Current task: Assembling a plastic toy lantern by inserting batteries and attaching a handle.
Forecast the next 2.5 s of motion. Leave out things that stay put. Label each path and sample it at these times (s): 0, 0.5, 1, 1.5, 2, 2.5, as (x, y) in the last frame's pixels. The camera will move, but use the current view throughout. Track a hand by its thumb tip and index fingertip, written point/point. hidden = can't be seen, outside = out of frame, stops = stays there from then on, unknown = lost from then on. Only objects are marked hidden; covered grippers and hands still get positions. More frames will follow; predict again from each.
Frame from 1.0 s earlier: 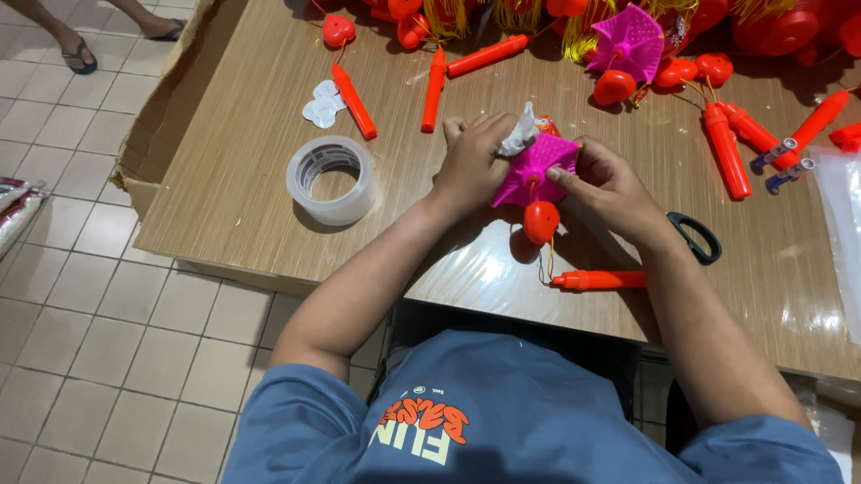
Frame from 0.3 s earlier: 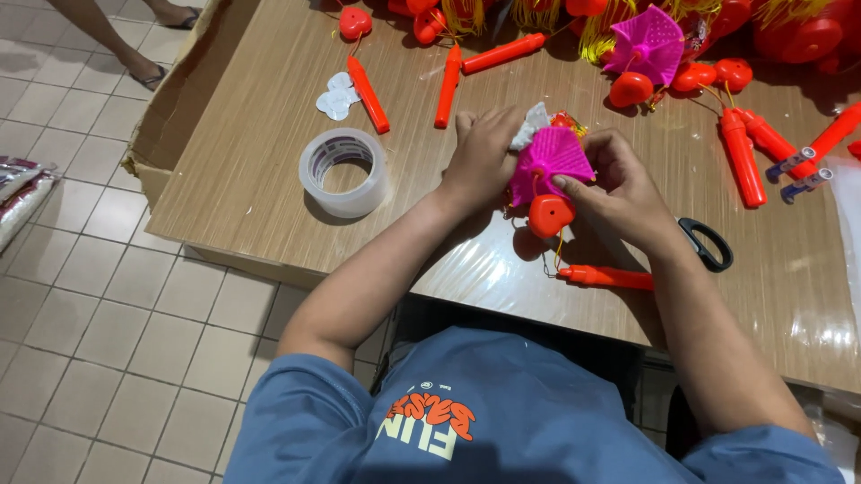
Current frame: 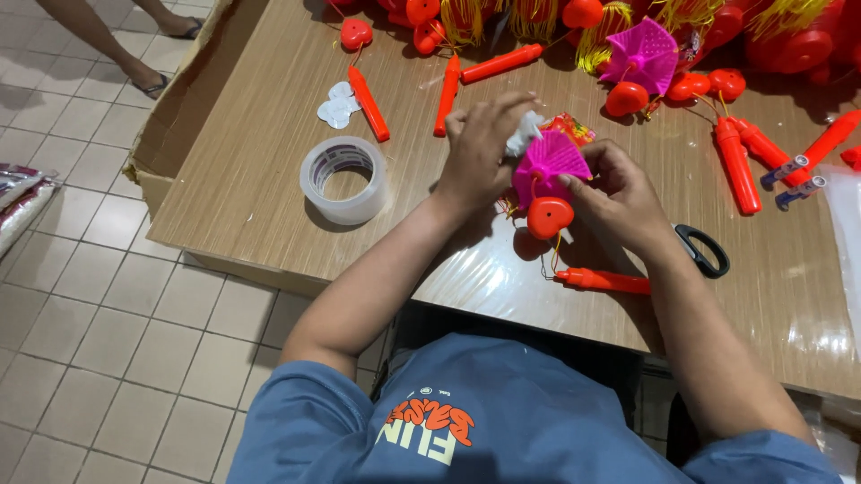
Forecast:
crumpled white tissue: (525, 133) (546, 156) (548, 165) (555, 172) (537, 138) (554, 162)
left hand: (525, 150)/(537, 108) (528, 175)/(542, 153) (543, 170)/(577, 125) (529, 182)/(549, 160) (535, 160)/(549, 119) (528, 174)/(545, 154)

